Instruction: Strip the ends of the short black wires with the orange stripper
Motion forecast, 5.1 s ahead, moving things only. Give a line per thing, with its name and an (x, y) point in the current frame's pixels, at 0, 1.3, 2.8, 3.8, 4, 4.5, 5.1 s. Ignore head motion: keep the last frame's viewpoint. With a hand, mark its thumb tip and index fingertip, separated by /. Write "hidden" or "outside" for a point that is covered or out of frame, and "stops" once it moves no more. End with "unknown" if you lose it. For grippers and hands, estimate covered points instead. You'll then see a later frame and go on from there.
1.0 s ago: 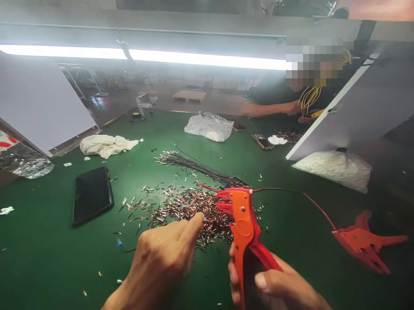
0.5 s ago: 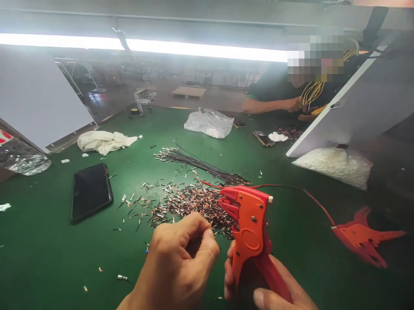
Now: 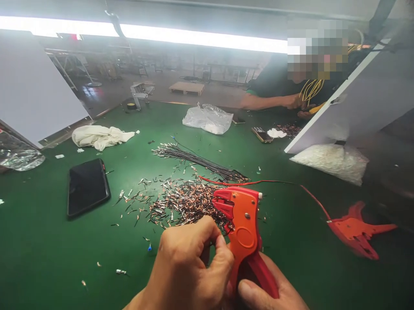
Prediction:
orange wire stripper: (245, 234) (247, 234) (229, 237) (241, 240) (243, 234) (251, 211) (249, 222)
short black wire with blue tip: (153, 251) (138, 232) (150, 251) (158, 237) (158, 233) (187, 210) (155, 189)
left hand: (215, 238)/(215, 261) (204, 225)/(207, 236) (204, 251)/(211, 270) (210, 242)/(212, 262) (213, 236)/(213, 247) (218, 217)/(211, 209) (191, 198)/(183, 199)
right hand: (243, 281)/(228, 272) (267, 294)/(233, 277) (233, 267)/(227, 285) (246, 292)/(227, 278) (247, 280)/(228, 266) (260, 259)/(230, 235) (260, 286)/(229, 250)

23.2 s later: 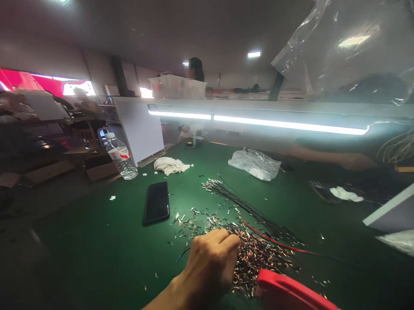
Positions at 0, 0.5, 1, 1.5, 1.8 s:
orange wire stripper: hidden hidden outside (324, 277) (311, 277)
short black wire with blue tip: (185, 251) hidden hidden hidden (278, 302)
left hand: (231, 246)/(237, 256) (234, 247)/(245, 251) (246, 264)/(259, 265) outside outside

